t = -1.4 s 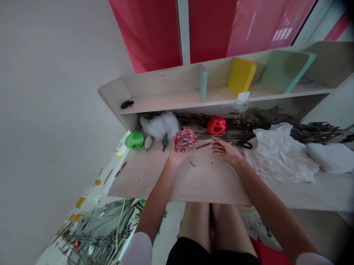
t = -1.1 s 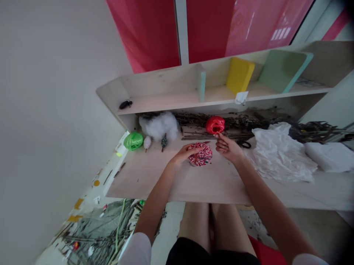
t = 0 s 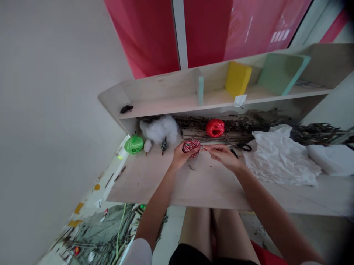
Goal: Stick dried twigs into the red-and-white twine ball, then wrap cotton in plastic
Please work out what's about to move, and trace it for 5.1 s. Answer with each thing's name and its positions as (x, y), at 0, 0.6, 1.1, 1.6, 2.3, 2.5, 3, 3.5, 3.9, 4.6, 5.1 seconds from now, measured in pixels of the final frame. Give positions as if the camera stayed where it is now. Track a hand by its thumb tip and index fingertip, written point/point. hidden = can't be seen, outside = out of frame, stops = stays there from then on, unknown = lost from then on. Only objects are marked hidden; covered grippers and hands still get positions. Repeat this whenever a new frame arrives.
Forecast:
red-and-white twine ball: (191, 148) (185, 143) (185, 143) (182, 142) (200, 155) (200, 153) (196, 149) (187, 143) (186, 141) (182, 140) (175, 141)
straight dried twig: (204, 150) (202, 149) (202, 152) (192, 160) hidden hidden hidden (197, 152) (197, 155) (206, 158) (211, 163)
left hand: (198, 149)/(194, 142) (183, 138)/(185, 137) (180, 137)/(183, 136) (172, 138)/(183, 137) (200, 152)/(201, 148) (206, 160)/(202, 148) (201, 153)/(195, 144) (185, 139)/(186, 140) (177, 137)/(182, 135) (171, 137)/(181, 135) (170, 141)/(180, 140)
right hand: (207, 149)/(205, 153) (201, 154)/(199, 158) (196, 163)/(194, 167) (197, 159)/(195, 161) (213, 140)/(211, 141) (218, 138)/(215, 138) (212, 146)/(210, 149) (203, 152)/(199, 156) (199, 156)/(197, 157) (199, 156)/(198, 160) (209, 147)/(207, 150)

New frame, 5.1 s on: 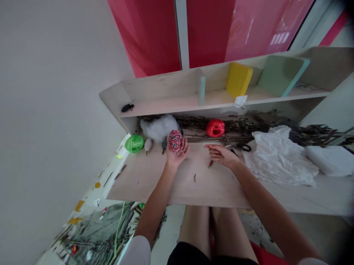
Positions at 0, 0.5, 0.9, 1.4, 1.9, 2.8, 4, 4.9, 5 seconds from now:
red-and-white twine ball: (175, 141) (187, 148) (203, 162) (196, 148) (194, 147) (194, 146) (198, 151) (199, 147) (196, 146)
straight dried twig: (211, 162) (218, 161) (217, 159) (207, 149) (205, 150) (210, 150) (209, 162) (217, 169) (217, 169)
left hand: (170, 140)/(180, 140) (182, 137)/(192, 141) (208, 157)/(203, 156) (202, 150)/(196, 144) (198, 146)/(192, 143) (199, 145)/(192, 142) (197, 143)/(199, 143) (203, 153)/(198, 140) (202, 151)/(196, 139)
right hand: (209, 147)/(207, 150) (210, 145)/(213, 148) (215, 142)/(217, 145) (209, 146)/(209, 150) (208, 146)/(206, 148) (196, 157)/(196, 161) (208, 145)/(209, 152) (210, 144)/(212, 151) (208, 146)/(210, 153)

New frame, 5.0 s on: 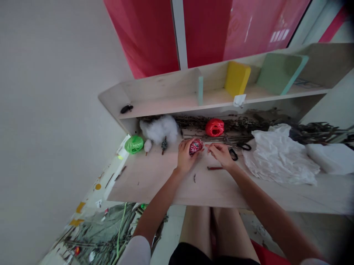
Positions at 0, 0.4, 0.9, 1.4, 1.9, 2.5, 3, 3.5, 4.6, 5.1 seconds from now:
red-and-white twine ball: (196, 146) (193, 144) (186, 143) (187, 142) (198, 155) (199, 153) (191, 146) (186, 143) (197, 153) (204, 159)
straight dried twig: (216, 168) (214, 162) (214, 170) (208, 169) (210, 167) (209, 164) (196, 164) (195, 167) (212, 159) (210, 158)
left hand: (201, 151)/(195, 139) (197, 145)/(189, 141) (185, 138)/(183, 138) (179, 139)/(188, 136) (194, 144)/(197, 144) (206, 157)/(201, 145) (191, 142)/(189, 140) (179, 136)/(184, 136) (199, 152)/(200, 146) (209, 165)/(201, 143)
right hand: (208, 146)/(209, 153) (204, 147)/(206, 154) (200, 152)/(203, 160) (199, 152)/(201, 159) (210, 142)/(211, 145) (207, 144)/(207, 150) (195, 156)/(195, 163) (193, 160)/(194, 167) (207, 144)/(207, 150) (209, 142)/(209, 149)

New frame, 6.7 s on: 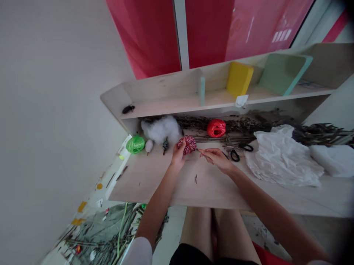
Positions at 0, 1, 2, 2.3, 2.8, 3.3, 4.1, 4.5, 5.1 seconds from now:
red-and-white twine ball: (188, 144) (181, 141) (198, 155) (200, 156) (197, 151) (193, 148) (187, 142) (190, 145) (203, 153)
straight dried twig: (200, 152) (199, 161) (212, 155) (213, 155) (207, 154) (201, 152) (199, 153) (206, 150) (211, 150)
left hand: (186, 138)/(187, 139) (173, 138)/(180, 134) (205, 160)/(203, 148) (208, 163)/(202, 150) (201, 149)/(197, 146) unknown
right hand: (201, 151)/(200, 157) (201, 154)/(200, 160) (211, 145)/(210, 149) (213, 145)/(211, 148) (208, 145)/(210, 151) (198, 156)/(198, 162) (199, 153)/(199, 159) (206, 146)/(206, 153) (210, 143)/(211, 147)

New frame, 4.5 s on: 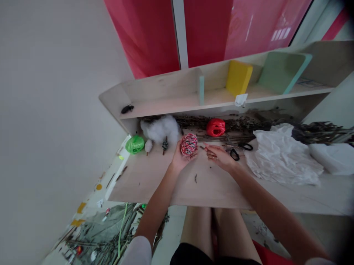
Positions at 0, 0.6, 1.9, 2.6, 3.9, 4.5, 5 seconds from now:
red-and-white twine ball: (189, 145) (203, 153) (188, 140) (180, 139) (200, 152) (192, 145) (189, 143)
straight dried twig: (205, 149) (211, 149) (209, 168) (218, 170) (207, 172) (207, 172) (203, 172)
left hand: (184, 138)/(194, 142) (206, 159)/(206, 147) (183, 138)/(184, 135) (173, 136)/(184, 135) (204, 161)/(200, 149) (199, 149)/(192, 140) (186, 137)/(187, 138)
right hand: (206, 146)/(206, 152) (209, 142)/(211, 147) (199, 153)/(200, 160) (202, 151)/(201, 155) (213, 143)/(207, 144) (206, 151)/(203, 153) (202, 154)/(200, 157)

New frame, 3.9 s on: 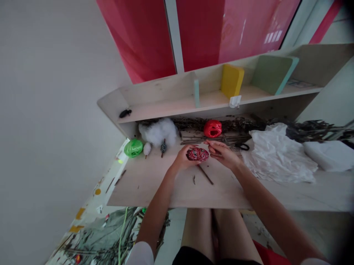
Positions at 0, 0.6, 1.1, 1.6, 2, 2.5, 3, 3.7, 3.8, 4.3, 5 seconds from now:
red-and-white twine ball: (197, 154) (190, 146) (186, 145) (174, 142) (176, 143) (202, 163) (200, 157) (192, 147) stops
straight dried twig: (205, 174) (205, 174) (200, 174) (192, 164) stops
left hand: (201, 163)/(197, 150) (196, 151)/(189, 142) (184, 140)/(185, 140) (168, 140)/(179, 138) (170, 141)/(181, 142) (208, 168)/(204, 156) (206, 163)/(200, 144) (198, 151)/(192, 142) (196, 149)/(191, 142) (183, 140)/(186, 139) (187, 143)/(187, 138)
right hand: (209, 144)/(204, 145) (203, 152)/(200, 155) (199, 155)/(197, 158) (207, 146)/(213, 149) (211, 144)/(216, 145) (216, 136)/(220, 141) (220, 135)/(223, 141) (213, 143)/(218, 147) (210, 146)/(213, 149) (196, 157)/(198, 163) (193, 160)/(194, 165)

